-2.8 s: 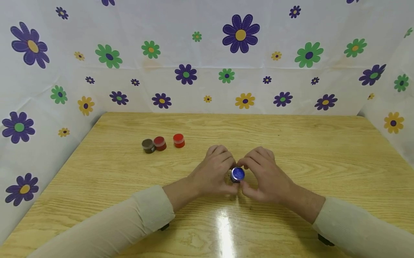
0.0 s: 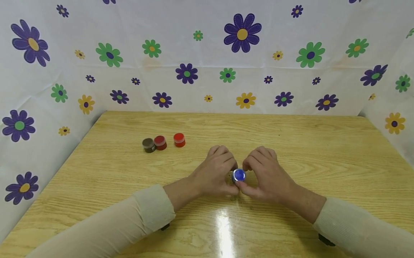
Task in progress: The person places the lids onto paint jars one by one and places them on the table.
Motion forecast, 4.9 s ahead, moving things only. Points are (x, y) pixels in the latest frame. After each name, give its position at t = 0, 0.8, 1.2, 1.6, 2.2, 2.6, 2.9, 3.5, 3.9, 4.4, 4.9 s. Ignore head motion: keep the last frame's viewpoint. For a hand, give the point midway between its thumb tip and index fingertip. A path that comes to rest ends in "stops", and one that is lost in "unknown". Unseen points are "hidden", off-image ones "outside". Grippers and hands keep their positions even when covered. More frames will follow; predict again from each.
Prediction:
small blue paint jar with lid: (239, 176) (239, 177) (239, 177) (240, 178) (239, 176) (240, 176) (240, 176) (240, 176) (239, 179) (218, 175) (182, 164)
left hand: (228, 176) (229, 176) (229, 176) (229, 177) (229, 176) (229, 176) (229, 176) (229, 176) (229, 179) (211, 174) (180, 165)
right hand: (233, 174) (233, 173) (234, 174) (233, 175) (233, 173) (233, 174) (233, 174) (232, 174) (232, 176) (238, 171) (268, 164)

